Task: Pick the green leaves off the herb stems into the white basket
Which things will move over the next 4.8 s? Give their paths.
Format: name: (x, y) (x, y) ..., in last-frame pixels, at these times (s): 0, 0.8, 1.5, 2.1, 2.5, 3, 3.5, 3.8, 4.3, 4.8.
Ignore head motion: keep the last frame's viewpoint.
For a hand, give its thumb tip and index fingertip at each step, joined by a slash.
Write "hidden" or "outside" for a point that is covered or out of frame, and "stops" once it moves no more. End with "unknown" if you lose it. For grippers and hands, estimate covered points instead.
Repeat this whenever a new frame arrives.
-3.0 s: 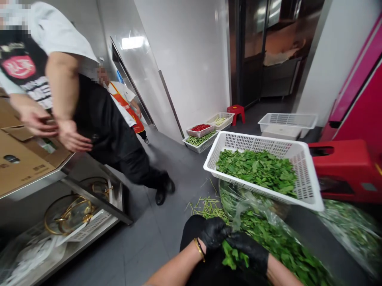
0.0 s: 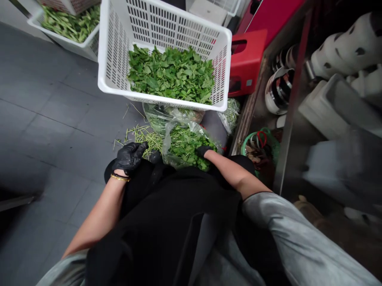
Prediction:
leafy herb sprig: hidden (180, 150) (175, 156) (178, 158) (171, 163) (160, 151) (142, 133) (147, 130) (150, 133) (148, 145)
right hand: (200, 156)/(199, 154) (183, 155)/(184, 154) (176, 155)/(178, 149) (182, 171)/(182, 165) (216, 150)/(211, 146) (189, 165)/(190, 157) (194, 72)/(198, 62) (164, 122)/(163, 118) (163, 112)/(157, 99) (171, 98)/(170, 91)

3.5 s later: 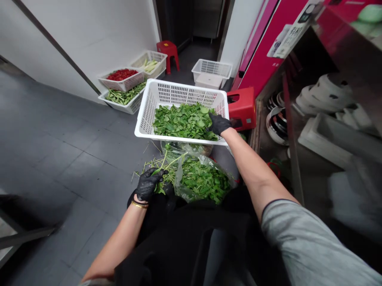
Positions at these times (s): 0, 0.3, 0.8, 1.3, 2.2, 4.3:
leafy herb sprig: (164, 165) (168, 163) (170, 165) (167, 175) (157, 183) (147, 162)
left hand: (165, 172)/(164, 171) (170, 168)/(169, 168) (172, 174)/(171, 174) (171, 179)/(170, 175) (162, 184)/(163, 174) (157, 162)/(158, 163)
right hand: (202, 121)/(205, 114) (181, 156)/(180, 154) (180, 149)/(176, 140) (186, 140)/(186, 135) (196, 142)/(197, 144) (188, 132)/(186, 137)

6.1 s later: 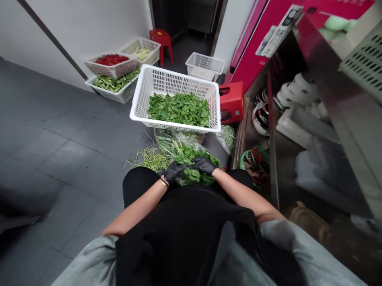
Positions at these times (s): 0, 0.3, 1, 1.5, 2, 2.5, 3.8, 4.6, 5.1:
bunch of leafy herb stems: (185, 161) (176, 163) (174, 165) (174, 170) (162, 162) (178, 168) (172, 169) (170, 168) (170, 165)
left hand: (188, 167)/(186, 165) (178, 161)/(180, 161) (177, 167)/(176, 168) (175, 167)/(176, 168) (164, 160)/(164, 158) (185, 172)/(185, 165) (180, 176)/(178, 166) (173, 168)/(172, 166) (171, 170)/(171, 166)
right hand: (187, 167)/(188, 163) (186, 157)/(183, 157) (196, 144)/(196, 147) (182, 167)/(189, 166) (198, 147)/(200, 150) (182, 161)/(180, 166) (177, 165)/(180, 163) unknown

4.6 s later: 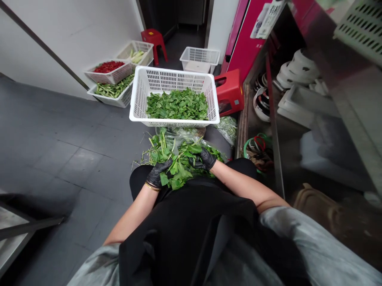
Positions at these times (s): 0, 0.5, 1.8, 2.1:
bunch of leafy herb stems: (170, 161) (170, 159) (148, 149) hidden
handful of green leaves: hidden hidden (174, 140) (181, 94)
left hand: (172, 161)/(172, 160) (171, 163)/(172, 159) (148, 142)/(151, 146) unknown

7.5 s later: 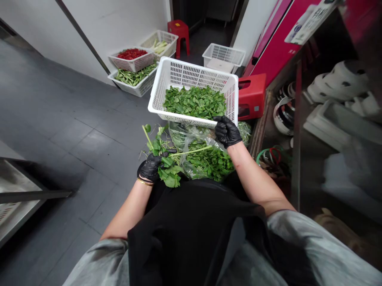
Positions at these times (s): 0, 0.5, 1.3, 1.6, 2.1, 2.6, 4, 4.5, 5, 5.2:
bunch of leafy herb stems: (165, 158) (174, 153) (167, 148) (169, 152) (168, 158) (165, 155) (171, 156) (156, 148) (169, 154) (172, 153)
handful of green leaves: hidden hidden hidden hidden hidden hidden (187, 164) (203, 106) hidden hidden
left hand: (170, 156)/(173, 148) (183, 155)/(183, 143) (175, 148)/(174, 143) (176, 152)/(175, 143) (175, 157)/(177, 143) (169, 156)/(170, 155) (176, 148)/(180, 151) (163, 142)/(165, 143) (174, 150)/(175, 146) (172, 156)/(175, 150)
right hand: (212, 121)/(208, 128) (180, 152)/(179, 150) (179, 141)/(179, 141) (181, 142)/(178, 142) (179, 161)/(173, 155) (190, 153)/(192, 153) (180, 157)/(185, 159) (203, 99)/(202, 102) (172, 138)/(173, 138) (169, 138)/(177, 140)

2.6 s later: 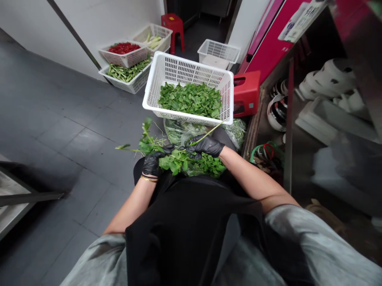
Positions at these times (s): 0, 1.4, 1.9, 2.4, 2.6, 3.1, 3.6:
bunch of leafy herb stems: (161, 153) (167, 154) (152, 146) (165, 151) (168, 151) (168, 153) (178, 149)
handful of green leaves: hidden (183, 161) (199, 103) hidden hidden hidden hidden
left hand: (166, 153)/(166, 152) (172, 146)/(176, 148) (159, 140)/(161, 140) (170, 148)/(171, 144) (168, 153)/(172, 147) (171, 158)/(168, 157) (175, 155)/(176, 150)
right hand: (187, 150)/(188, 150) (177, 154)/(182, 156) (199, 96)/(198, 99) (168, 135)/(169, 135) (165, 136)/(173, 137) (183, 143)/(183, 147) (178, 153)/(179, 154)

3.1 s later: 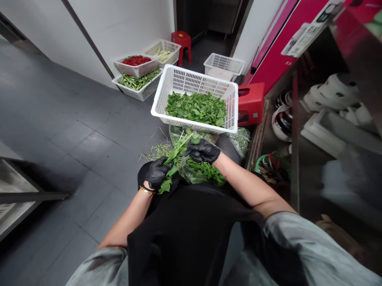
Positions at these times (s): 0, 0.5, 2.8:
bunch of leafy herb stems: (174, 157) (184, 155) (172, 132)
left hand: (177, 162)/(174, 162) (180, 160)/(181, 156) (171, 134)/(170, 133)
right hand: (190, 149)/(189, 152) (184, 158)/(185, 159) (195, 107)/(193, 108)

